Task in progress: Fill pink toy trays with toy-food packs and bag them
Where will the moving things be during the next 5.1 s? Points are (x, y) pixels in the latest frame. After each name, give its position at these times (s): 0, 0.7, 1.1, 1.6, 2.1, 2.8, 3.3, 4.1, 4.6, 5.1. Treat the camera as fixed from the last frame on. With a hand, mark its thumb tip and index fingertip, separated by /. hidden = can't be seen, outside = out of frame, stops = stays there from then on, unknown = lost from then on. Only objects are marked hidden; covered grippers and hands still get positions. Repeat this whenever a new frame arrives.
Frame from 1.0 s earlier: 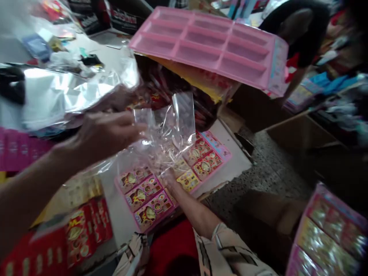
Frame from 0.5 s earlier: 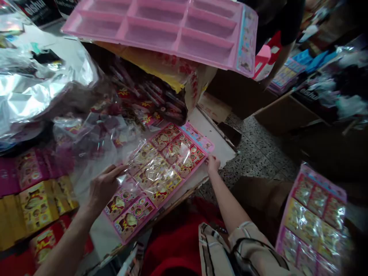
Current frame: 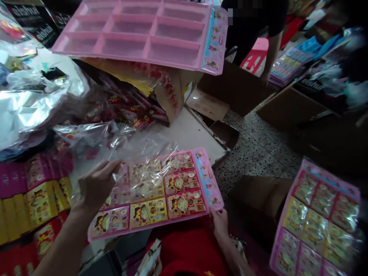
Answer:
pink tray filled with toy-food packs: (154, 193) (147, 198) (144, 219) (142, 204) (146, 198) (175, 193) (169, 196) (178, 194) (172, 202) (149, 195)
clear plastic bag: (118, 157) (160, 154) (166, 155) (167, 151) (161, 153) (166, 161) (168, 165) (168, 164) (162, 183) (148, 181)
left hand: (116, 166)/(119, 160) (160, 168)/(163, 165) (170, 161)/(172, 155) (186, 149)/(186, 148) (178, 164)/(186, 157) unknown
right hand: (212, 205)/(217, 203) (189, 211)/(189, 201) (184, 267)/(184, 246) (170, 242)/(171, 224) (179, 220)/(177, 206) (208, 200)/(209, 192) (209, 203)/(209, 194) (209, 201)/(210, 195) (208, 209)/(208, 203) (194, 190)/(196, 187)

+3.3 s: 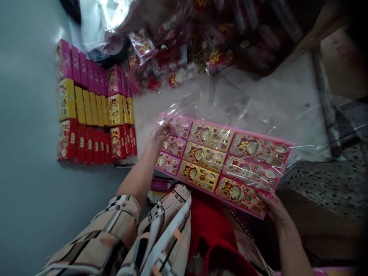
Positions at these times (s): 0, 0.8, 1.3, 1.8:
pink tray filled with toy-food packs: (214, 161) (214, 163) (206, 166) (193, 148)
clear plastic bag: (230, 130) (229, 129) (211, 145) (201, 135)
left hand: (169, 121)/(167, 122) (155, 92)/(158, 97) (141, 142)/(143, 145) (224, 142)/(226, 141)
right hand: (256, 195)/(256, 186) (253, 191)/(254, 186) (248, 197)/(248, 192) (247, 173)/(247, 170)

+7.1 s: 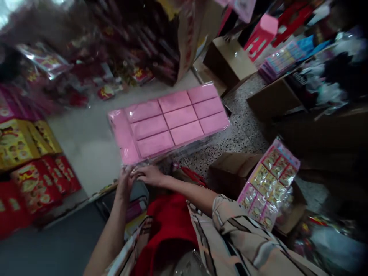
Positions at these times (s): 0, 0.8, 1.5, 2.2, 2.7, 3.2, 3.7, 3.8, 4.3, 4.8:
pink tray filled with toy-food packs: (171, 123) (177, 117) (177, 122) stops
right hand: (138, 177)/(136, 175) (151, 155)/(148, 151) (150, 173)/(155, 176) (161, 178)/(166, 181) (136, 189)/(135, 189) (136, 192)/(135, 193) (142, 185)/(145, 187) (137, 187)/(137, 187) (136, 193)/(136, 193) (137, 198)/(139, 199)

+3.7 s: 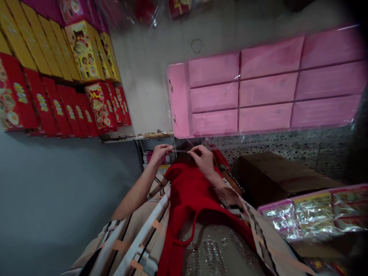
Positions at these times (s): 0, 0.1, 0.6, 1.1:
right hand: (188, 150)/(190, 153) (180, 147)/(179, 148) (174, 151)/(174, 151) (180, 160)/(181, 161)

